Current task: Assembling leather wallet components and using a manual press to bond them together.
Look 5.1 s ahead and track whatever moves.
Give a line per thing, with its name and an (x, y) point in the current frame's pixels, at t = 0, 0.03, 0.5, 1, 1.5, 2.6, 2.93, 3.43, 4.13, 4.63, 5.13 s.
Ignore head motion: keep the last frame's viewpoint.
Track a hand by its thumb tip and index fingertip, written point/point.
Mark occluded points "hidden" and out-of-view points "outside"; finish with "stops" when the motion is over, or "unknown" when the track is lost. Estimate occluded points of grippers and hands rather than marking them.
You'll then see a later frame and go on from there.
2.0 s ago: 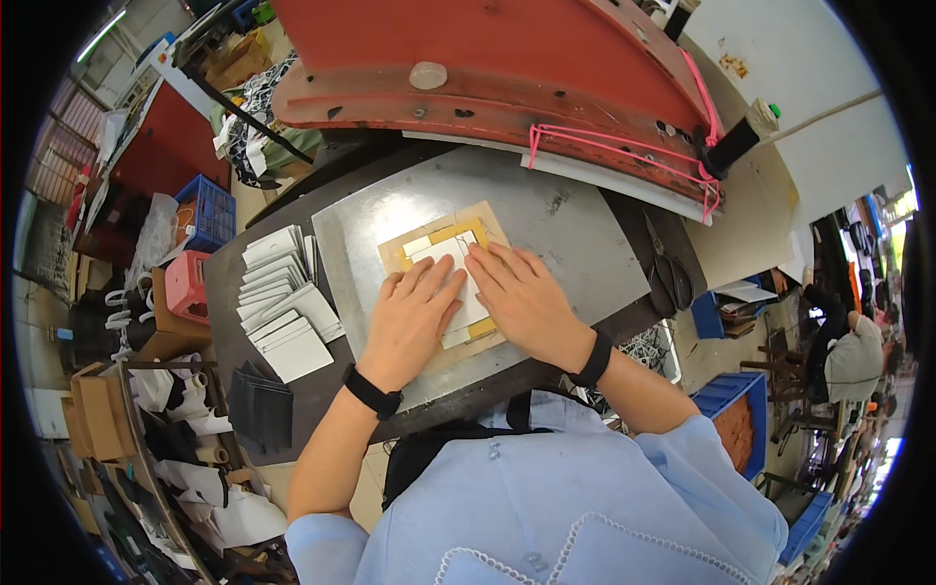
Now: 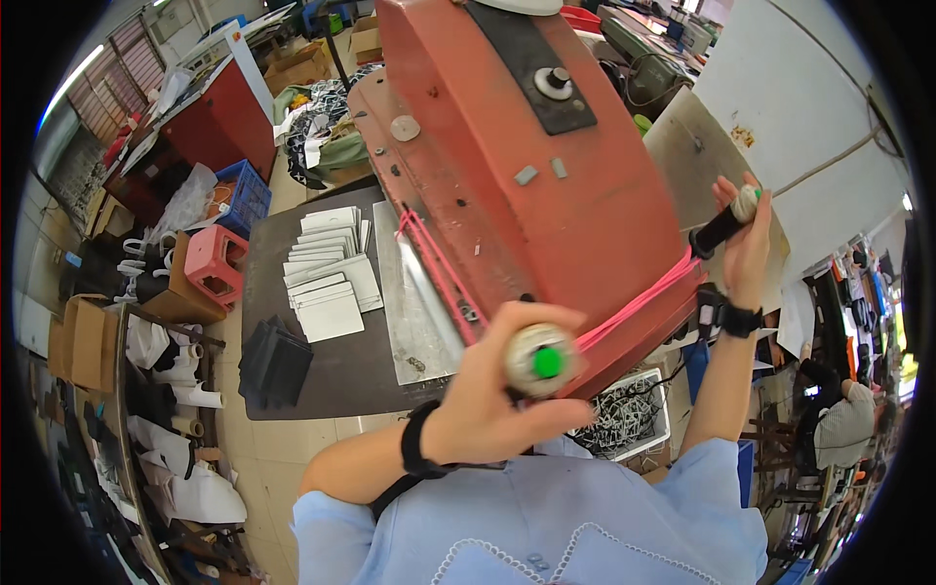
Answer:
red press swing head: (534, 205) (524, 210) (508, 224) (504, 233) (549, 185) (555, 108) stops
black and white wallet panel: hidden hidden hidden hidden hidden (492, 255) (496, 309) (503, 329) (293, 368) (280, 364) (280, 364)
thin leather trim strip: hidden hidden hidden hidden hidden hidden (464, 261) (490, 323) (671, 383) hidden hidden
left hand: (582, 421)/(579, 309) (540, 418)/(551, 322) (370, 375)/(416, 358) (345, 397)/(419, 359) (620, 413)/(604, 292) (478, 281)/(477, 252) (446, 277)/(455, 265) (477, 314)/(485, 296) (285, 347)/(281, 327) (340, 332)/(316, 290) (329, 326)/(327, 314)
right hand: (770, 203)/(747, 182) (767, 202)/(740, 181) (744, 231)/(714, 222) (740, 234)/(707, 221) (774, 202)/(756, 186) (512, 274)/(507, 259) (522, 284)/(509, 277) (532, 318)/(518, 305) (679, 388)/(684, 371) (513, 369)/(504, 348) (491, 360)/(484, 351)

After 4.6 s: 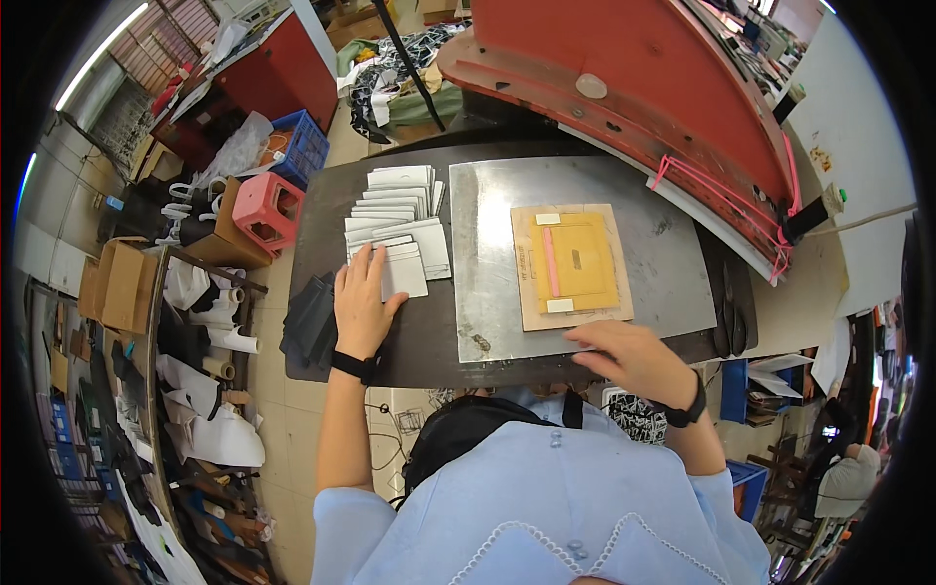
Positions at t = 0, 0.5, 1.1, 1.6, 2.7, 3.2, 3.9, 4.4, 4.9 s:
black and white wallet panel: (396, 272) (414, 290) (597, 294) (579, 257) (574, 259) stops
left hand: (399, 295)/(381, 249) (394, 291)/(394, 278) (492, 269)/(497, 273) (540, 299)/(544, 265) (544, 290)/(547, 259) (544, 297)/(548, 257) (553, 294)/(552, 262) (548, 292)/(556, 256) (556, 286)/(567, 249)
right hand: (583, 363)/(577, 339) (564, 350)/(556, 338) (619, 303)/(607, 309) (599, 272)/(599, 258) (597, 277)/(604, 254) (596, 276)/(604, 253) (594, 280)/(600, 254) (590, 282)/(593, 254) (591, 286)/(582, 253)

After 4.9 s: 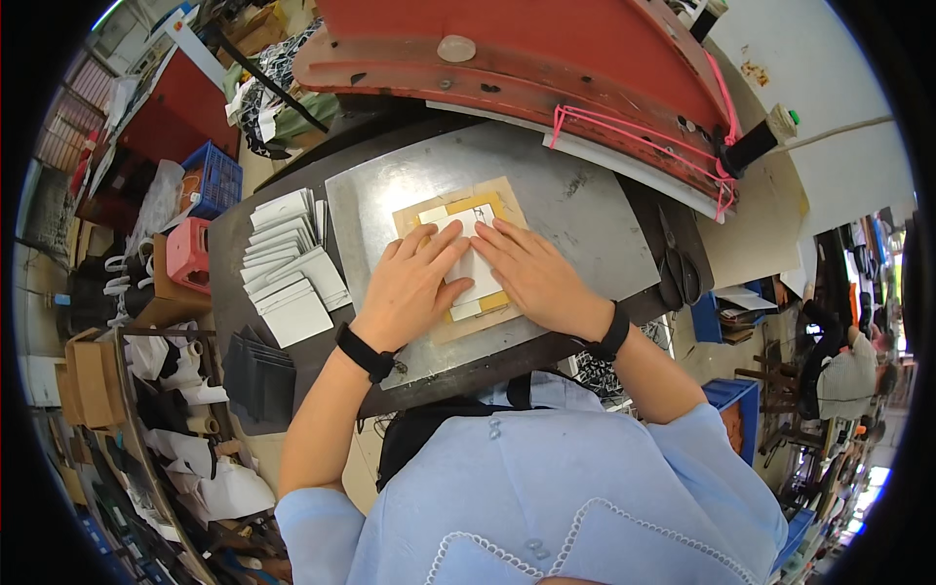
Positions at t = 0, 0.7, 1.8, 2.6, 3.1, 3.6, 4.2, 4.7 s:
red press swing head: (535, 47) (535, 47) (526, 90) (480, 182) (478, 200) (506, 142) (546, 73) (537, 37)
black and white wallet panel: (465, 260) (472, 257) (448, 287) hidden hidden hidden (473, 249) (464, 230)
left hand: (461, 284)/(463, 240) (454, 281)/(452, 237) (551, 428)/(575, 379) (301, 472)/(361, 421) (293, 478)/(372, 402) (566, 522)/(533, 310) (474, 296)/(466, 267) (457, 272)/(457, 247)
right hand: (501, 274)/(480, 242) (643, 204)/(669, 168) (771, 269)/(770, 226) (787, 198)/(753, 183) (779, 211)/(739, 191) (808, 147)/(779, 123) (794, 206)/(738, 175) (541, 254)/(535, 215)

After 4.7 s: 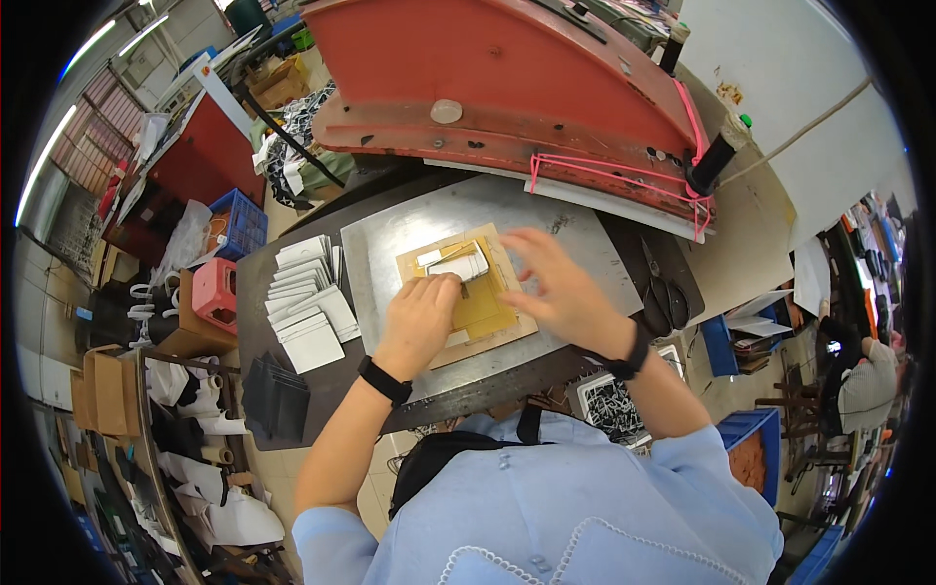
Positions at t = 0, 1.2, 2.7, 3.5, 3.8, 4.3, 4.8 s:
black and white wallet panel: (458, 269) (323, 374) (282, 401) stops
black and white wallet panel: (312, 344) (312, 344) (472, 396) (473, 290) stops
left hand: (452, 305)/(452, 284) (303, 376)/(298, 351) (455, 367)/(450, 343) (440, 331)/(438, 300) (440, 326)/(441, 299) (447, 324)/(441, 295) (450, 328)/(442, 294)
right hand: (517, 284)/(511, 251) (653, 359)/(651, 345) (505, 384)/(500, 385) (495, 294)/(496, 270) stops

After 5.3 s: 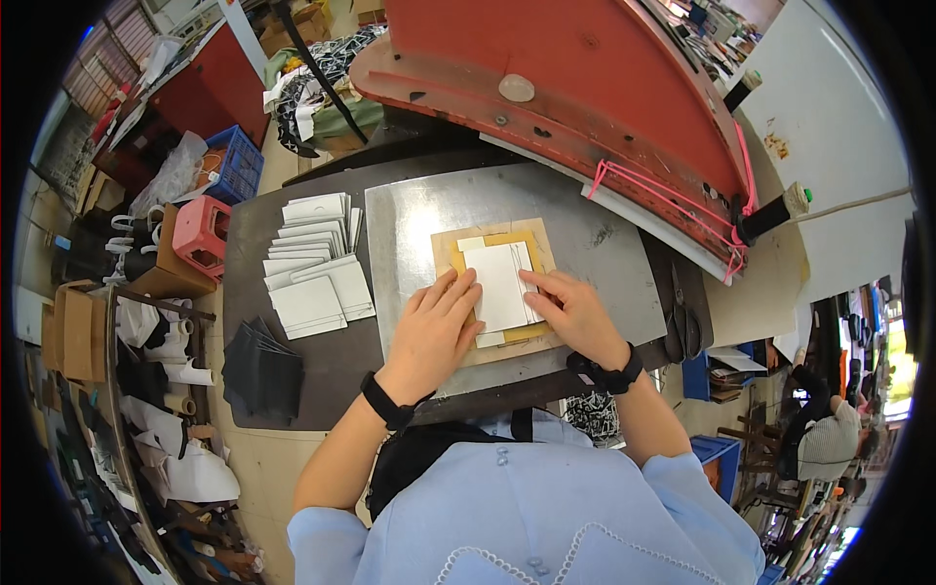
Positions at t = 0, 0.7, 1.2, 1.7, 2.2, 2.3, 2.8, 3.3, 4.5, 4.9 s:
red press swing head: (589, 85) (589, 85) (589, 85) (589, 85) (589, 85) (589, 85) (589, 85) (589, 85) (589, 75) (602, 110)
left hand: (477, 327)/(476, 287) (486, 317)/(478, 293) (481, 315)/(482, 278) (477, 316)/(481, 280) (482, 323)/(489, 280) (482, 323)/(489, 280) (482, 305)/(487, 279) (478, 312)/(484, 273) (480, 406)/(488, 387) (592, 424)/(609, 391)
right hand: (531, 299)/(524, 277) (532, 300)/(525, 277) (528, 299)/(521, 278) (528, 299)/(520, 280) (521, 308)/(517, 278) (520, 312)/(516, 276) (517, 313)/(510, 274) (506, 319)/(500, 273) (759, 198)/(772, 186) (728, 295)/(753, 253)

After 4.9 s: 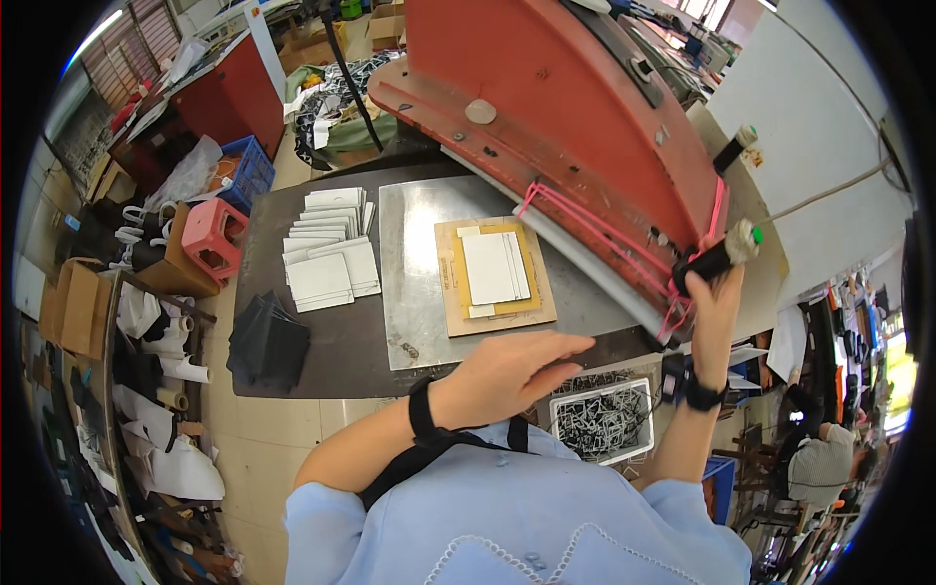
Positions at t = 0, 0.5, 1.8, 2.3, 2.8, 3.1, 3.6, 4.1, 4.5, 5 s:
red press swing head: (582, 124) (549, 190) (541, 196) (574, 144) (583, 109) stops
black and white wallet panel: (496, 268) (496, 268) (496, 268) (496, 268) (495, 265) (494, 252) (522, 305) (544, 334) (567, 366) (551, 381)
thin leather trim strip: hidden hidden hidden hidden hidden hidden hidden (578, 305) (564, 323) (568, 342)
left hand: (571, 375)/(585, 342) (588, 373)/(570, 309) (559, 415)/(539, 301) (492, 314)/(490, 286) (478, 304)/(483, 289) (480, 286)/(481, 262) (494, 316)/(489, 303) (519, 356)/(520, 349) (540, 368)/(538, 361) (531, 378)/(530, 373)
right hand: (695, 271)/(717, 235) (772, 212)/(748, 188) (775, 201)/(737, 183) (748, 274)/(701, 239) (579, 286)/(588, 249) (511, 283)/(506, 261) (553, 284)/(536, 272) (593, 295)/(578, 292) (589, 327)/(577, 322) (595, 339)/(582, 333)

